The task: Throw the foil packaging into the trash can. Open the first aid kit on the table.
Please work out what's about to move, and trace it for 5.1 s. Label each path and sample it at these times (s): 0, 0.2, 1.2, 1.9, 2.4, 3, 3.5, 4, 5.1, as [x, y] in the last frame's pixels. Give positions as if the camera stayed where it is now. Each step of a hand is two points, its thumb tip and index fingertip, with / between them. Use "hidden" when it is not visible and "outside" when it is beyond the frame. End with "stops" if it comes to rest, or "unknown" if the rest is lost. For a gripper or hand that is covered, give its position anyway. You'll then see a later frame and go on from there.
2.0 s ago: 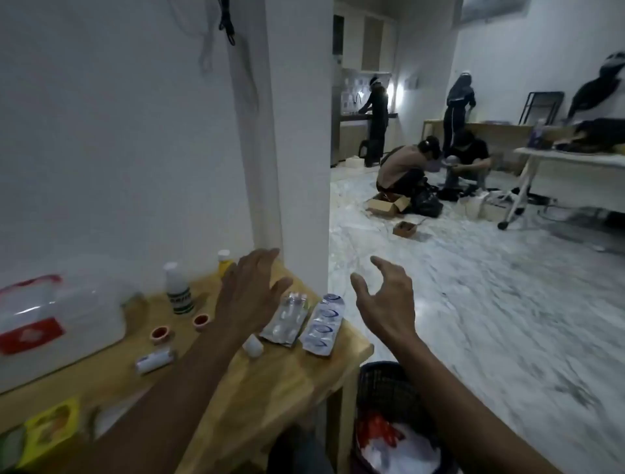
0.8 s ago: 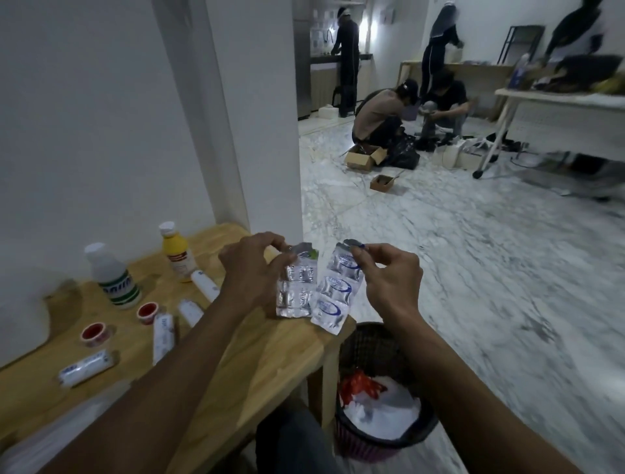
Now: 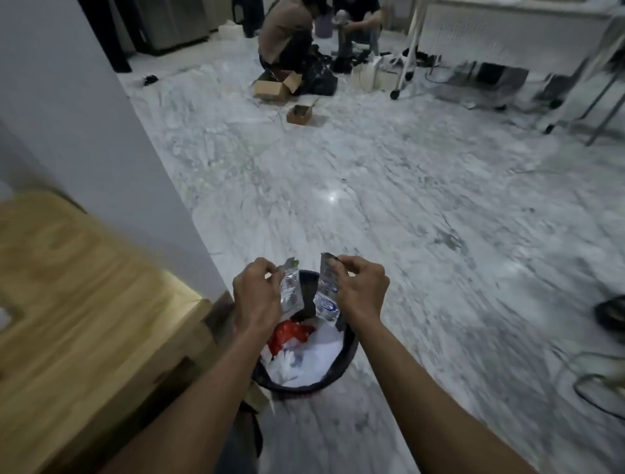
silver foil blister pack: [290, 289] [289, 303] [308, 355] [308, 355] hidden hidden hidden hidden hidden
foil blister pack with blue ovals: [328, 291] [320, 306] [323, 347] [323, 347] hidden hidden hidden hidden hidden
left hand: [280, 270]/[276, 274] [280, 286]/[278, 287] [292, 283]/[271, 266] [224, 206]/[201, 185] outside unknown
right hand: [332, 256]/[334, 260] [324, 274]/[325, 278] [318, 274]/[330, 271] [312, 170]/[292, 211] outside unknown

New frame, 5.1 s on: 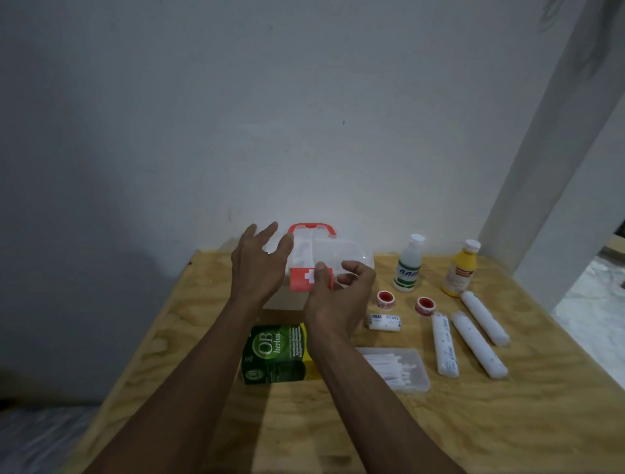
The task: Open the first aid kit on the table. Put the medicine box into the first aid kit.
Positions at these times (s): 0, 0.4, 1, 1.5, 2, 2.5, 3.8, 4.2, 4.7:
green and yellow medicine box: [283, 353] [283, 353] [283, 353] [283, 353] [283, 353] [283, 353] [289, 353] [289, 352] [365, 261]
left hand: [286, 231]/[273, 220] [288, 231]/[274, 219] [269, 228]/[250, 224] [246, 232]/[250, 233] [292, 248]/[257, 233] [295, 253]/[264, 236] [296, 255]/[255, 232] [291, 256]/[254, 232] [299, 253]/[262, 236]
right hand: [325, 260]/[346, 260] [310, 273]/[323, 255] [314, 253]/[322, 248] [322, 231]/[327, 228] [321, 144]/[329, 139] [322, 138]/[328, 131] [295, 364]/[294, 314] [293, 363]/[288, 314] [370, 264]/[371, 225]

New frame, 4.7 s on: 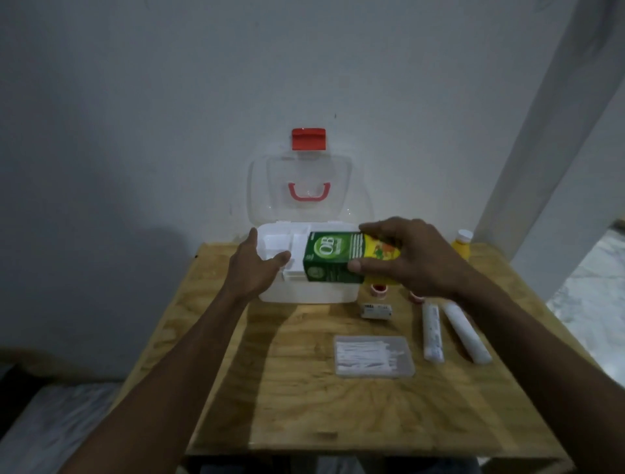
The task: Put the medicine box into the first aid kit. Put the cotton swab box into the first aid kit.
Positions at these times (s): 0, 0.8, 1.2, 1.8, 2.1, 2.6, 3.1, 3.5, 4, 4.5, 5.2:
green and yellow medicine box: [352, 257] [331, 255] [327, 261] [324, 265] [322, 267] stops
clear cotton swab box: [373, 356] [373, 356] [373, 356] [373, 356] [373, 356] [373, 356] [373, 356] [373, 356] [372, 358] [391, 294] [333, 242]
right hand: [353, 262]/[358, 222] [317, 256]/[321, 230] [315, 267]/[315, 242] [318, 238]/[317, 232] [312, 235]/[316, 222] [306, 242]/[310, 221] [315, 228]/[319, 211] [374, 329]/[375, 296] [373, 379]/[375, 331] [393, 313]/[391, 273] [330, 251]/[336, 223]

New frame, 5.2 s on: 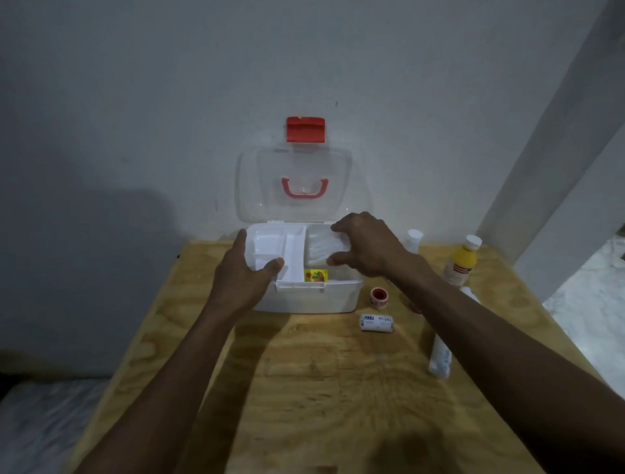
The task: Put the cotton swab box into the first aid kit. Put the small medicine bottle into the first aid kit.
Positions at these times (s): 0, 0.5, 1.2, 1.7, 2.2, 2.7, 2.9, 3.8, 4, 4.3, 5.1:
clear cotton swab box: [330, 245] [327, 255] [320, 256] [318, 258] hidden hidden hidden hidden hidden hidden hidden
red and white tape roll: [379, 297] [379, 297] [379, 297] [379, 297] [379, 297] [379, 297] [379, 297] [379, 297] [379, 297] [382, 296] [401, 299]
red and white tape roll: [425, 305] [425, 305] [425, 305] [425, 305] [425, 305] [425, 305] [425, 305] [425, 305] [425, 305] [428, 303] [439, 296]
left hand: [280, 256]/[259, 231] [279, 255]/[256, 229] [281, 256]/[259, 231] [281, 257]/[260, 231] [282, 257]/[258, 230] [282, 257]/[253, 229] [282, 257]/[257, 231] [325, 269]/[300, 242] [390, 308]/[380, 292] [399, 305]/[392, 302] [415, 309]/[412, 302]
right hand: [328, 257]/[335, 225] [318, 269]/[323, 235] [326, 249]/[316, 231] [323, 240]/[316, 229] [296, 234]/[300, 218] [292, 236]/[295, 218] [293, 234]/[295, 216] [436, 264]/[433, 255] [438, 291]/[441, 282] [425, 297]/[426, 296] [436, 293]/[438, 293]

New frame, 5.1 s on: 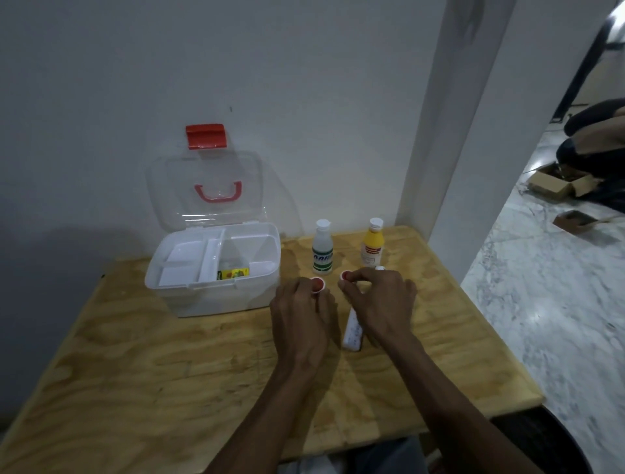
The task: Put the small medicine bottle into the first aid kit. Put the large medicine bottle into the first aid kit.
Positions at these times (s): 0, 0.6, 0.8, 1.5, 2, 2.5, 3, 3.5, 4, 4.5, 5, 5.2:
red and white tape roll: [316, 285] [157, 241] [167, 241] [176, 250] stops
red and white tape roll: [347, 278] [197, 231] [187, 229] [190, 240] stops
white bottle with green label: [322, 247] [322, 247] [322, 247] [322, 247] [322, 247] [322, 247] [322, 247] [324, 241] [327, 236] [275, 198] [224, 216] [235, 225]
yellow bottle with white cap: [372, 244] [372, 244] [372, 244] [372, 244] [372, 244] [372, 244] [372, 244] [372, 244] [374, 241] [336, 203] [259, 222] [258, 233]
left hand: [323, 292]/[322, 286] [158, 243]/[154, 245] [168, 240]/[164, 241] [183, 251]/[174, 252] [176, 250]/[172, 245] [197, 232]/[190, 221] [326, 232]/[313, 210] [331, 234]/[323, 220] [332, 225]/[326, 214] [275, 166]/[262, 155] [225, 186]/[217, 179] [236, 202]/[229, 192]
right hand: [343, 275]/[348, 275] [188, 232]/[198, 232] [177, 229]/[185, 227] [183, 241]/[191, 236] [180, 242]/[187, 235] [230, 224]/[235, 215] [381, 221]/[393, 208] [374, 222]/[381, 213] [376, 217]/[382, 210] [340, 173]/[344, 166] [258, 191]/[262, 185] [254, 205]/[259, 199]

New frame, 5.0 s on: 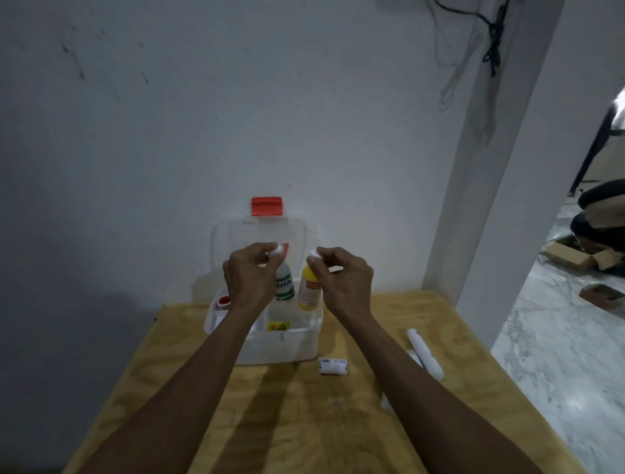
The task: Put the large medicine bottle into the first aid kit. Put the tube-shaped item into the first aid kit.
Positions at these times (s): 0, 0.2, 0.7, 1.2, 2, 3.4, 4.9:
white bottle with green label: [282, 275] [288, 282] [291, 304] [291, 303] stops
yellow bottle with white cap: [311, 281] [308, 291] [306, 303] stops
short wrapped gauze roll: [333, 366] [333, 366] [333, 366] [333, 366] [333, 366] [314, 342] [236, 321]
long wrapped gauze roll with blue print: [388, 398] [388, 398] [388, 398] [388, 398] [388, 398] [366, 338] [254, 307]
left hand: [285, 249]/[277, 243] [290, 263]/[283, 253] [297, 282]/[295, 274] [290, 285]/[292, 274] [299, 280]/[292, 264] [314, 352]/[305, 335] [231, 316]/[228, 303]
right hand: [313, 256]/[315, 250] [306, 266]/[310, 261] [303, 288]/[305, 285] [303, 290]/[305, 287] [355, 292]/[361, 282] [363, 333]/[365, 327] [250, 294]/[263, 290]

